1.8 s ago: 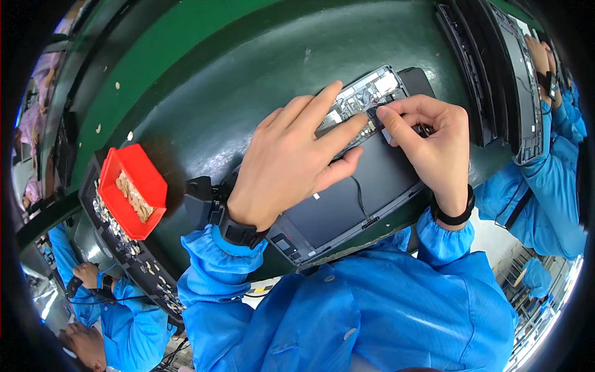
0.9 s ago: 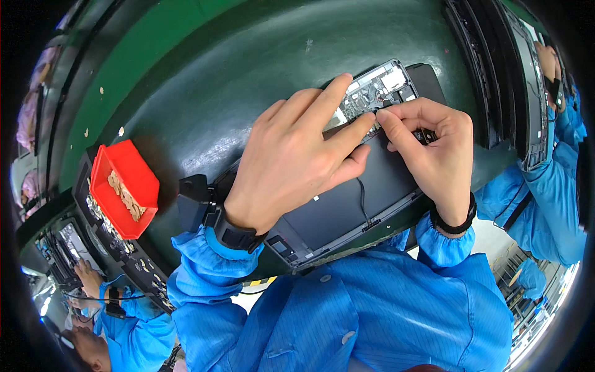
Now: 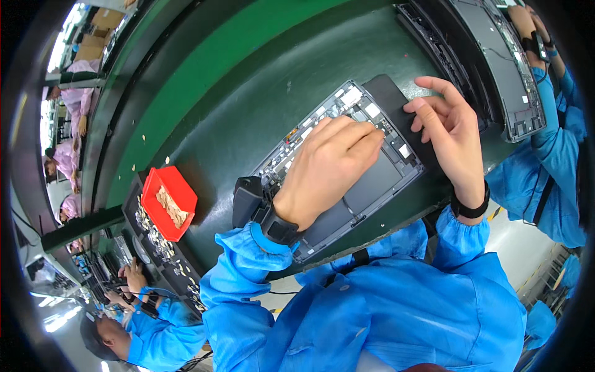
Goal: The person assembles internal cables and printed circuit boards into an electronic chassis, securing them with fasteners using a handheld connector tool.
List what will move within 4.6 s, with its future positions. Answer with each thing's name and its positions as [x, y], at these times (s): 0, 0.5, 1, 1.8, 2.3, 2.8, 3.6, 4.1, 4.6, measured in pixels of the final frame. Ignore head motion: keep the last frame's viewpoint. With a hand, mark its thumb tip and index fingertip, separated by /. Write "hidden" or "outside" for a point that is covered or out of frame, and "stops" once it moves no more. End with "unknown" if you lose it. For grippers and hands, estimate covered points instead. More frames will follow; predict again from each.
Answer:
open gray tablet chassis: [339, 172] [339, 172] [329, 166] [297, 155] [302, 145] [192, 84] [157, 114] stops
open gray tablet chassis: hidden hidden hidden outside outside outside outside [342, 138] [336, 146]
small black flex cable: hidden hidden hidden hidden [237, 282] [237, 282] [245, 298] [243, 284] [281, 299]
left hand: [375, 153]/[378, 138] [374, 152]/[382, 135] [389, 166]/[384, 133] [382, 188]/[371, 111] [289, 251]/[250, 228] [322, 261]/[295, 230] [298, 272]/[293, 264] [279, 250]/[285, 239] [339, 260]/[327, 256]
right hand: [415, 102]/[414, 84] [407, 110]/[405, 94] [412, 120]/[417, 107] [394, 111]/[399, 91] [402, 96]/[401, 92] [257, 9]/[258, 15] outside [424, 153]/[417, 131] [342, 246]/[323, 242]

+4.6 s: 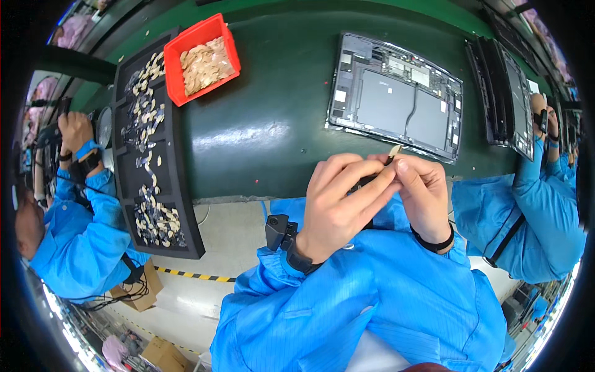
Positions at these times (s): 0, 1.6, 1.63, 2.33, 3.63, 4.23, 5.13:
small black flex cable: [390, 158] [323, 156] [319, 156] [299, 92] [281, 96] [264, 103] [280, 108]
left hand: [385, 183]/[388, 166] [339, 174]/[341, 162] [338, 176]/[340, 165] [198, 63]/[175, 47] [286, 117]/[278, 100] [257, 114]/[254, 105] [288, 122]/[287, 103]
right hand: [400, 163]/[377, 159] [354, 179]/[345, 169] [354, 181]/[345, 174] [325, 102]/[313, 91] [328, 119]/[304, 104] [313, 124]/[291, 109] [314, 124]/[297, 110]

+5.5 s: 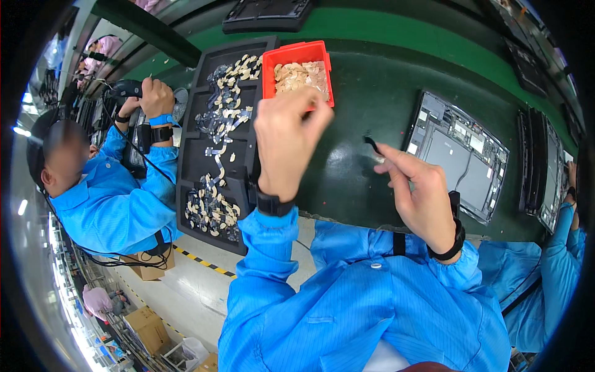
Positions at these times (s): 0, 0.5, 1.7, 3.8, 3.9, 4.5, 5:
open gray tablet chassis: [457, 154] [457, 154] [426, 209] stops
small black flex cable: [375, 147] [416, 153] [466, 184] [461, 186] [461, 186] [478, 203] [476, 200]
left hand: [318, 103]/[314, 95] [415, 162]/[409, 172] [442, 198]/[457, 184] [439, 198]/[454, 187] [439, 197]/[455, 186] [470, 212]/[480, 198] [470, 209]/[479, 199]
right hand: [390, 172]/[377, 151] [425, 167]/[420, 150] [472, 189]/[470, 187] [467, 188]/[466, 185] [467, 188]/[466, 185] [489, 193]/[494, 181] [492, 194]/[495, 186]

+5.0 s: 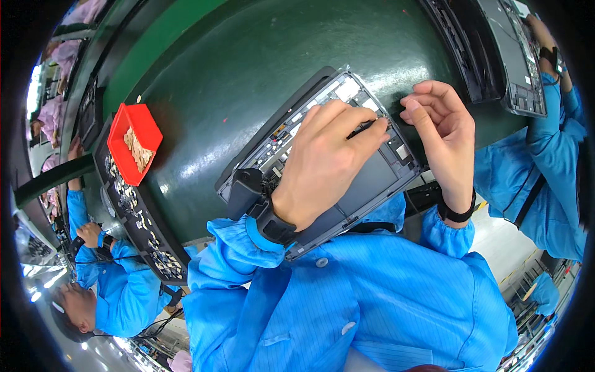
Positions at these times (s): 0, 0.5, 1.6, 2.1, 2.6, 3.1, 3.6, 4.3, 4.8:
open gray tablet chassis: [321, 166] [321, 166] outside [128, 52] stops
open gray tablet chassis: hidden hidden outside outside outside [279, 78] [238, 112] stops
small black flex cable: hidden hidden hidden hidden hidden hidden [108, 199] [216, 179] [214, 172]
left hand: [378, 146]/[383, 127] [379, 147]/[388, 131] [323, 188]/[314, 161] [296, 191]/[289, 188] [200, 221]/[201, 220] [144, 189]/[136, 188] [114, 205]/[107, 200] [200, 184]/[193, 172] [215, 187]/[200, 171]
right hand: [409, 105]/[412, 88] [403, 108]/[407, 88] outside outside unknown

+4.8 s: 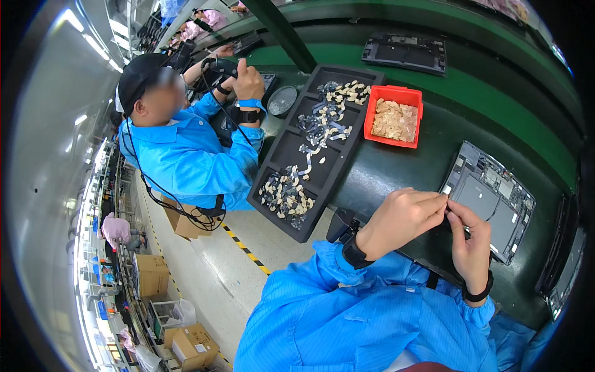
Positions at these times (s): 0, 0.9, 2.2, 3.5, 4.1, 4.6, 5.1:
open gray tablet chassis: [489, 199] [489, 199] [489, 199] [471, 220] [451, 253] stops
small black flex cable: [447, 206] [458, 189] [438, 195] [516, 247] [497, 239] stops
left hand: [441, 213]/[444, 197] [453, 170]/[456, 159] [430, 196]/[432, 186] [484, 225]/[505, 202] [477, 248]/[493, 233] [474, 248]/[489, 236] unknown
right hand: [451, 216]/[448, 203] [458, 197]/[454, 187] [442, 207]/[438, 193] [518, 247]/[516, 240] [502, 241]/[502, 239] [499, 240]/[498, 241] [498, 240]/[497, 241]

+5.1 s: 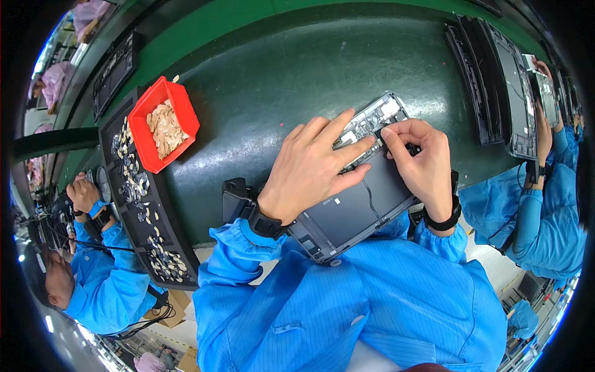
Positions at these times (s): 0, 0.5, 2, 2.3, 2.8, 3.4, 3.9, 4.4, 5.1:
open gray tablet chassis: [346, 182] [346, 182] [346, 182] [346, 182] [346, 182] [346, 182] [346, 182] [346, 182] [339, 163]
small black flex cable: [379, 136] [387, 133] [379, 137] [380, 137] [406, 141] hidden hidden hidden hidden
right hand: [387, 133]/[388, 134] [390, 132]/[390, 132] [385, 135]/[387, 134] [384, 133]/[387, 133] [416, 125]/[418, 102] [439, 126]/[442, 107] [428, 127]/[427, 114] [426, 129]/[424, 119] [418, 140]/[414, 140]

